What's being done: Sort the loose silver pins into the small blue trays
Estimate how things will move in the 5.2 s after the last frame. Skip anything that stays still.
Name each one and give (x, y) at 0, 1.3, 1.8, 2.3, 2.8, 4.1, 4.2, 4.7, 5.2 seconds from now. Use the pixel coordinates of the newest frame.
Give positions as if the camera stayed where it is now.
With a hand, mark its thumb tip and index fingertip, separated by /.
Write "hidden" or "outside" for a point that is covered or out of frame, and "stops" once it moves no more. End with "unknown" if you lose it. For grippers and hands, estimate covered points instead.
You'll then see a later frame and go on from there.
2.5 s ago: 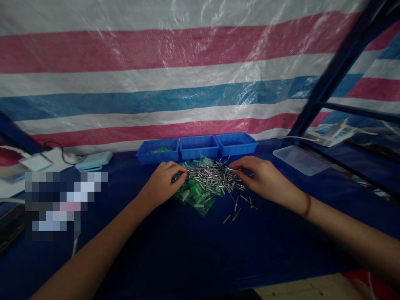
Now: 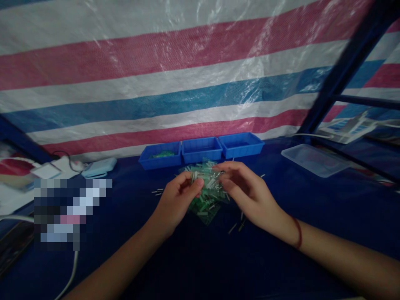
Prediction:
small green plastic bag: hidden (195, 200) (209, 183) (211, 185) (217, 193) hidden hidden hidden hidden
small green plastic bag: hidden hidden hidden hidden hidden (195, 193) (200, 193) (213, 176) (212, 177)
left hand: (204, 180)/(204, 183) (204, 210)/(207, 194) (211, 190)/(210, 195) (214, 187)/(212, 188) (210, 204)/(220, 203) (201, 169)/(203, 169) (202, 165)/(203, 162) (219, 179)/(219, 180) (215, 174)/(219, 173)
right hand: (223, 184)/(215, 170) (212, 203)/(210, 205) (214, 192)/(215, 192) (229, 199)/(214, 201) (217, 185)/(219, 204) (206, 202)/(204, 204) (212, 193)/(208, 194) (219, 180)/(221, 183) (232, 176)/(226, 167)

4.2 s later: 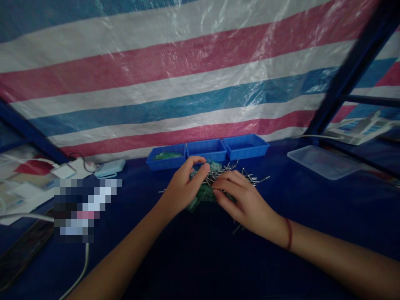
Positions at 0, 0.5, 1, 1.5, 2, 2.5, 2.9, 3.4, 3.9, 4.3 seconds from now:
small green plastic bag: (205, 193) (217, 176) (217, 177) (223, 184) (185, 146) (168, 154) stops
small green plastic bag: hidden hidden hidden hidden (201, 192) (201, 192) (199, 191) (197, 187) (218, 175) (219, 175)
left hand: (207, 166)/(207, 163) (223, 180)/(223, 180) (220, 175)/(224, 174) (215, 184)/(226, 167) (187, 151)/(177, 141) (181, 165)/(180, 165) (195, 202)/(195, 184) (189, 184)/(191, 189) (212, 174)/(212, 179) (221, 180)/(219, 185)
right hand: (217, 192)/(212, 194) (224, 181)/(225, 183) (236, 176)/(230, 168) (227, 176)/(229, 183) (227, 178)/(225, 169) (224, 186)/(222, 174) (224, 189)/(220, 176) (223, 189)/(219, 177) (220, 191)/(220, 194) (222, 191)/(226, 191)

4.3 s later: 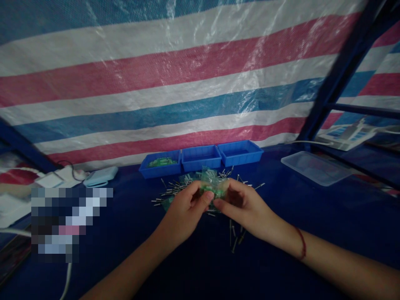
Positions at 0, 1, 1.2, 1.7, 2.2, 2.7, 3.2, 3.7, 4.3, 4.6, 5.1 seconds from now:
small green plastic bag: (212, 186) (213, 187) (192, 170) (163, 162) (163, 162) (163, 162) (163, 162) (163, 162) (163, 162) hidden hidden
small green plastic bag: (169, 203) (169, 203) (169, 203) (169, 203) (184, 200) (211, 198) (207, 199) (210, 204) (187, 153) (161, 164) (161, 164)
few loose silver pins: hidden hidden hidden hidden hidden (133, 237) (133, 237) (133, 237) (133, 237) (133, 237) (141, 231)
left hand: (214, 191)/(213, 195) (216, 196)/(217, 196) (190, 166)/(193, 172) (184, 184)/(182, 186) (179, 200)/(182, 202) (208, 196)/(211, 201) (207, 201)/(207, 205) (199, 192)/(209, 197) (215, 247)/(198, 242) outside outside
right hand: (215, 202)/(220, 202) (217, 195)/(228, 202) (219, 189)/(216, 185) (220, 190)/(218, 181) (217, 197)/(214, 189) (211, 205)/(210, 209) (208, 212)/(210, 211) (225, 203)/(209, 201) (188, 155)/(186, 148) (147, 198)/(138, 188) (145, 239)/(142, 241)

